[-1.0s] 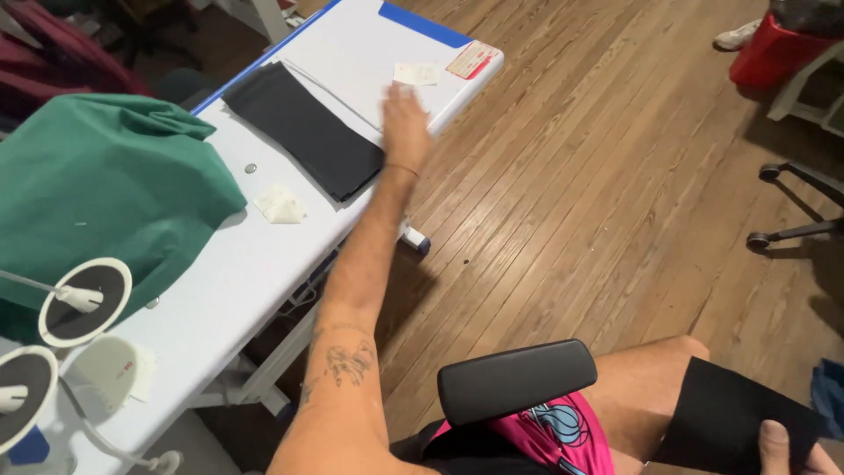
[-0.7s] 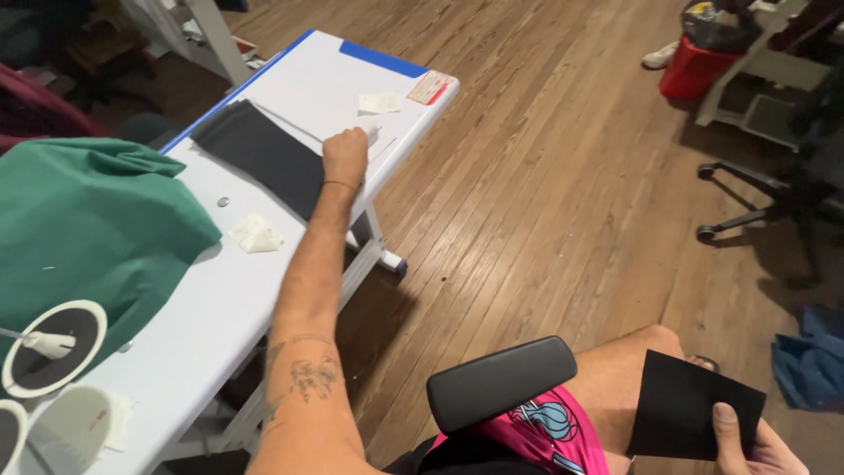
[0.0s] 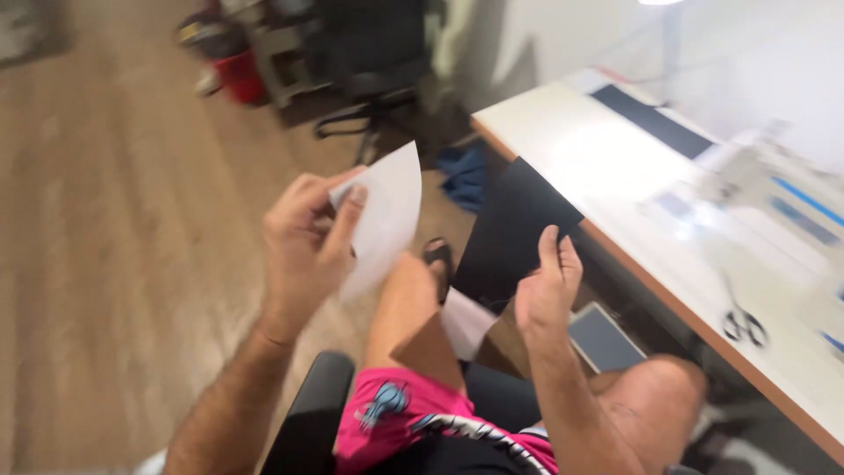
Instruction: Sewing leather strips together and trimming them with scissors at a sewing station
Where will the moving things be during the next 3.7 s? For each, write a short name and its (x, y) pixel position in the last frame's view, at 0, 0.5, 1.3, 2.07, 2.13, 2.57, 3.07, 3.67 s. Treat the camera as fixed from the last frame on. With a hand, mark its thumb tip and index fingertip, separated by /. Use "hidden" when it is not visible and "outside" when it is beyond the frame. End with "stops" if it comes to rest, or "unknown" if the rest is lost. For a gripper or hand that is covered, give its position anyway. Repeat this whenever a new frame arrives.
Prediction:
black leather strip: (508, 237) (624, 245) (592, 313) (579, 306) (582, 302) (604, 266) (653, 270) (671, 267)
white strip: (382, 218) (595, 235) (601, 305) (586, 297) (590, 293) (616, 261) (662, 272) (686, 264)
left hand: (360, 191)/(361, 172) (617, 269)/(628, 237) (581, 266)/(571, 266) (567, 249)/(573, 236) (567, 251)/(575, 241) (574, 252)/(563, 264) (580, 301)/(557, 310) (602, 283)/(598, 283)
right hand: (556, 232)/(543, 233) (595, 276)/(601, 259) (646, 290)/(629, 311) (638, 275)/(625, 265) (647, 269)/(634, 256) (685, 226)/(670, 253) (774, 202)/(762, 192) (771, 230)/(747, 233)

